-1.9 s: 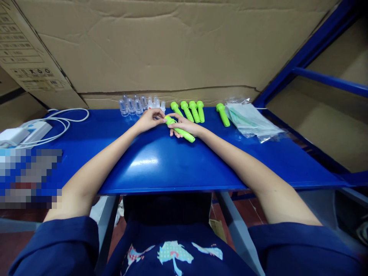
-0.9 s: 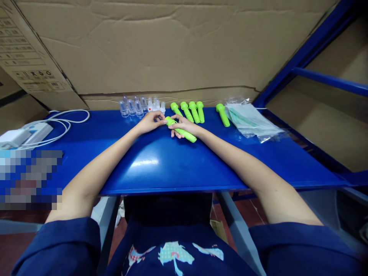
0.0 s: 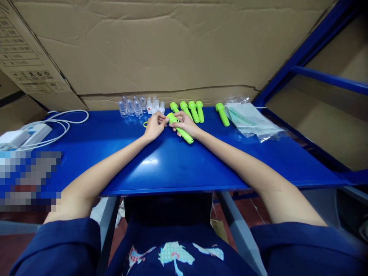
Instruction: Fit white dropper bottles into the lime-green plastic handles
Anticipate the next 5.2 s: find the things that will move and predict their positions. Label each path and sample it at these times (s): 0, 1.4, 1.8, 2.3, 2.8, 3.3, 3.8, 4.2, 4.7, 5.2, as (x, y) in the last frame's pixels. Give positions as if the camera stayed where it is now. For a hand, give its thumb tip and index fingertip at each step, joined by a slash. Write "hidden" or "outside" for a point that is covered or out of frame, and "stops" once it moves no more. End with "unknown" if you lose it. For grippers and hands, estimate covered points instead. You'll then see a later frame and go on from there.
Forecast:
left hand: (168, 119)/(165, 120) (174, 121)/(174, 112) (174, 123)/(175, 114) (175, 123)/(174, 114) (174, 124)/(176, 116) (174, 124)/(176, 118) (173, 125)/(173, 118) (175, 126)/(178, 124) (169, 120)/(171, 119) (168, 120)/(171, 114)
right hand: (168, 125)/(174, 116) (166, 123)/(172, 115) (165, 122)/(171, 119) (166, 123)/(173, 121) (167, 124)/(172, 121) (166, 125)/(172, 124) (165, 124)/(173, 125) (167, 119)/(171, 113) (167, 119)/(174, 113) (168, 118)/(170, 111)

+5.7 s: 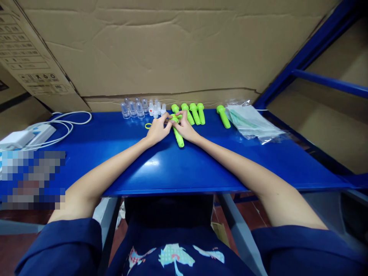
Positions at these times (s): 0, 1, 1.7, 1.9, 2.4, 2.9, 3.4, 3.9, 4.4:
left hand: (170, 122)/(173, 120) (162, 118)/(165, 116) (168, 118)/(168, 116) (171, 120)/(169, 115) (171, 119)/(169, 117) (171, 120)/(168, 121) (171, 120)/(168, 118) (172, 121)/(167, 122) (174, 122)/(168, 119)

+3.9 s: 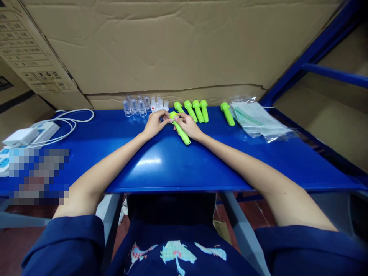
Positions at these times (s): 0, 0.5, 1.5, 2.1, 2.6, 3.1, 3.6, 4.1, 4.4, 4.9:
left hand: (174, 119)/(169, 119) (176, 120)/(170, 117) (175, 118)/(171, 115) (176, 115)/(170, 111) (172, 118)/(168, 115) (172, 118)/(169, 116) (174, 117)/(169, 114) (176, 118)/(169, 117) (176, 115)/(169, 114) (178, 116)/(171, 114)
right hand: (173, 116)/(172, 117) (174, 115)/(173, 119) (173, 114)/(172, 115) (173, 114)/(172, 110) (172, 117)/(169, 113) (172, 116)/(171, 112) stops

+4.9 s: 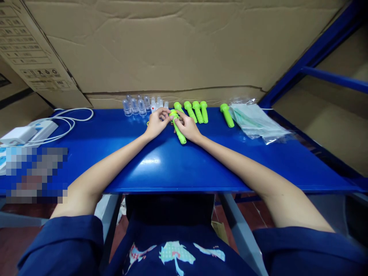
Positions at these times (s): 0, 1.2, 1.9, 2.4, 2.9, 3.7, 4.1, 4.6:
left hand: (178, 117)/(171, 114) (175, 118)/(175, 114) (174, 118)/(176, 116) (172, 118)/(176, 111) stops

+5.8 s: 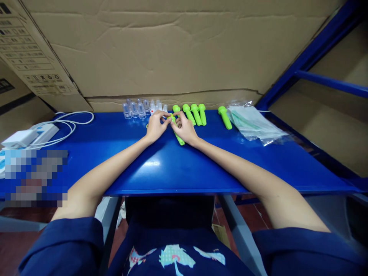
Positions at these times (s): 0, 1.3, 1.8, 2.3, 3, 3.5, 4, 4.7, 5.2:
left hand: (170, 119)/(171, 116) (168, 120)/(171, 119) (169, 119)/(170, 112) (168, 109)/(173, 116) (176, 118)/(178, 117) (173, 117)/(173, 127) (173, 118)/(173, 125) (173, 112)/(173, 119) (176, 110)/(173, 122)
right hand: (170, 122)/(172, 117) (168, 123)/(173, 113) (168, 121)/(174, 112) (169, 120)/(171, 110) (167, 122)/(171, 110) (168, 120)/(174, 115) (168, 119)/(174, 110) (167, 122)/(172, 110) (169, 123)/(176, 105)

